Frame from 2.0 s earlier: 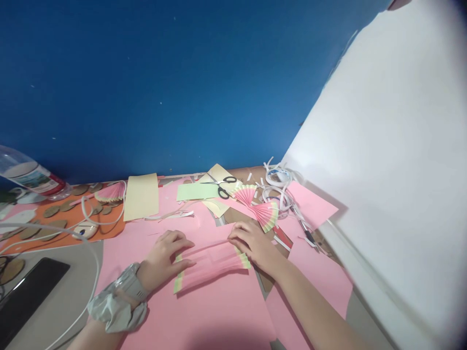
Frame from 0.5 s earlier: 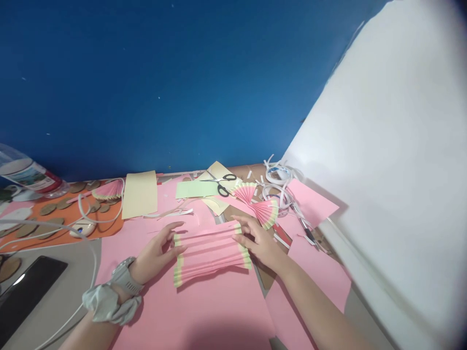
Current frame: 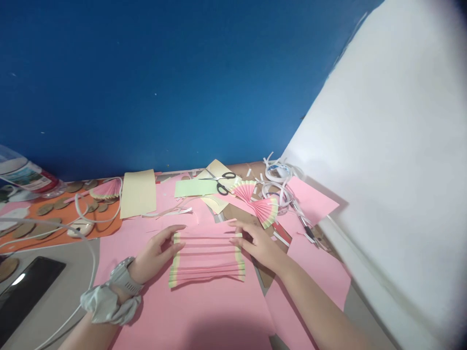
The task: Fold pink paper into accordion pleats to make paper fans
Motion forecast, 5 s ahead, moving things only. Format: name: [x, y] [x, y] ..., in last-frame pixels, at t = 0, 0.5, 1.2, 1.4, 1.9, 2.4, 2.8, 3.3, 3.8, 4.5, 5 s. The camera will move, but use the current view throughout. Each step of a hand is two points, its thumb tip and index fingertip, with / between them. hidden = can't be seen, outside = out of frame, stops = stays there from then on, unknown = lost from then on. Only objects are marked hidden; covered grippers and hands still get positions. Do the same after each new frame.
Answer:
pink pleated paper with yellow-green edges: [207, 259] [206, 255] [208, 262] [208, 263] [208, 263] [208, 259] [210, 268] [216, 247] [229, 247] stops
left hand: [181, 241]/[185, 226] [184, 244]/[186, 231] [190, 254]/[193, 246] [189, 250]/[192, 247] [187, 248]/[189, 252] [193, 255]/[197, 242] [205, 256]/[205, 253] [213, 233]/[213, 242] [223, 231]/[222, 248] [224, 238]/[223, 252] [224, 240]/[225, 254]
right hand: [233, 238]/[227, 225] [230, 242]/[223, 234] [228, 249]/[224, 245] [228, 245]/[227, 249] [229, 245]/[231, 249] [229, 243]/[230, 249] [223, 248]/[226, 253] [240, 243]/[235, 215] [237, 246]/[229, 230] [235, 246]/[227, 231] [233, 243]/[229, 235]

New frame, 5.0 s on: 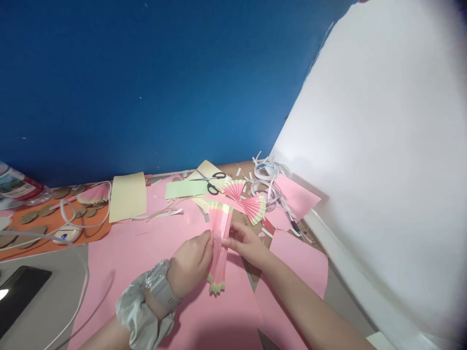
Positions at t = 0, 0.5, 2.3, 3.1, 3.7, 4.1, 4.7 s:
pink pleated paper with yellow-green edges: [219, 246] [219, 247] [207, 261] [208, 260] [208, 264] [209, 264] [205, 254]
left hand: [212, 238]/[214, 251] [211, 244]/[214, 252] [207, 254]/[212, 244] [179, 254]/[188, 255] [167, 270]/[184, 261] [169, 268]/[183, 261] [171, 270]/[184, 252]
right hand: [220, 240]/[217, 232] [219, 242]/[217, 236] [218, 244]/[222, 247] [233, 241]/[233, 251] [251, 253]/[232, 252] [250, 251]/[234, 249] [239, 241]/[239, 246]

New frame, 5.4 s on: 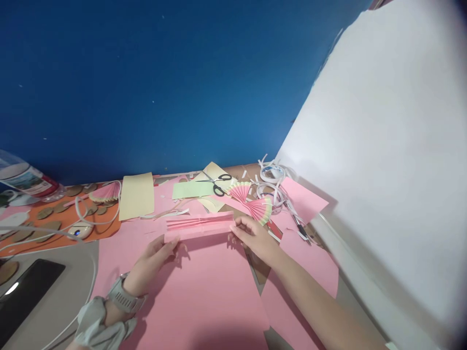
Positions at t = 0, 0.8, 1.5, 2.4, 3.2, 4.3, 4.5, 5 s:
pink pleated paper with yellow-green edges: [200, 227] [209, 229] [210, 230] [213, 248] [211, 270] [211, 263] [210, 264] [209, 260]
left hand: [180, 238]/[183, 247] [193, 236]/[190, 244] [190, 236]/[189, 248] [178, 237]/[182, 246] [197, 258]/[194, 268] [184, 255]/[191, 254] [185, 251]/[190, 252] [200, 266]/[204, 258]
right hand: [230, 225]/[234, 232] [229, 223]/[230, 224] [231, 231]/[230, 231] [243, 225]/[238, 235] [224, 255]/[228, 261] [239, 245]/[235, 251] [234, 243]/[232, 249] [220, 250]/[223, 252]

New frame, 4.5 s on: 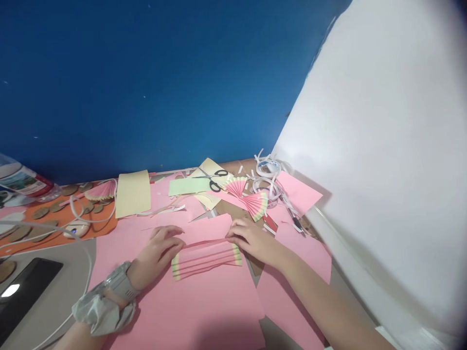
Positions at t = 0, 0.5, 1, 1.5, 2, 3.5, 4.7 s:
pink pleated paper with yellow-green edges: [207, 258] [205, 254] [202, 257] [202, 260] [202, 273] [223, 239] [226, 238]
left hand: [181, 246]/[186, 247] [196, 260]/[201, 252] [194, 260]/[203, 256] [191, 264]/[202, 260] [181, 270]/[191, 266] [219, 234]/[220, 236] [227, 250]/[234, 253]
right hand: [230, 237]/[228, 243] [216, 243]/[219, 246] [208, 249]/[209, 254] [213, 263]/[210, 262] [219, 264]/[222, 274] [223, 222]/[227, 232] [237, 210]/[240, 218]

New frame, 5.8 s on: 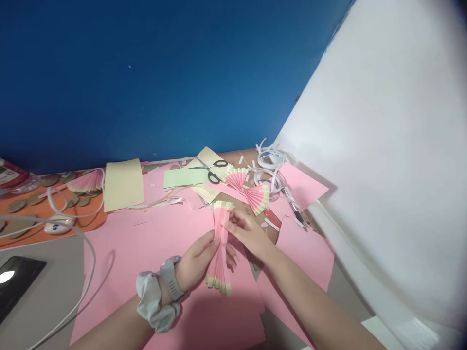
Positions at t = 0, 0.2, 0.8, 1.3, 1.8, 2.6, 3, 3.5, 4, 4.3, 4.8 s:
pink pleated paper with yellow-green edges: [220, 247] [220, 245] [220, 239] [220, 240] [222, 242] [214, 252] [208, 256] stops
left hand: [223, 237]/[233, 248] [220, 234]/[232, 246] [220, 232]/[226, 238] [216, 231]/[224, 242] [215, 233]/[217, 245] [214, 238]/[219, 241] [197, 244]/[199, 248] [185, 247]/[185, 252] [182, 248]/[183, 253] [199, 245]/[201, 248] [180, 245]/[183, 251]
right hand: [225, 220]/[226, 224] [222, 225]/[225, 227] [222, 226]/[225, 228] [220, 231]/[222, 230] [222, 227]/[216, 226] [224, 231]/[221, 227] [219, 244]/[224, 246] [230, 242]/[232, 247] [233, 240]/[236, 245] [210, 243]/[213, 246] [231, 240]/[229, 247]

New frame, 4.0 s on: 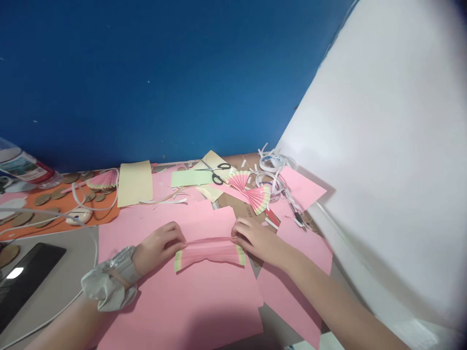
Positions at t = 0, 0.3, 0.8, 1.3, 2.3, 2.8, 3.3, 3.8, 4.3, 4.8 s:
pink pleated paper with yellow-green edges: [209, 250] [207, 251] [206, 251] [207, 253] [210, 231] [208, 253] [208, 250] [207, 252] [205, 251] [208, 245]
left hand: [186, 241]/[187, 246] [201, 239]/[203, 242] [184, 239]/[186, 244] [165, 253]/[183, 248] [184, 234]/[193, 233] [189, 274]/[198, 270] [196, 267]/[203, 265] [186, 264]/[185, 268] [179, 261]/[186, 257] [199, 254]/[197, 254]
right hand: [233, 236]/[236, 241] [212, 238]/[214, 241] [231, 236]/[229, 243] [247, 250]/[233, 246] [232, 230]/[228, 233] [234, 263]/[225, 260] [222, 258]/[219, 260] [228, 251]/[234, 252] [230, 249]/[226, 249] [223, 246]/[225, 250]

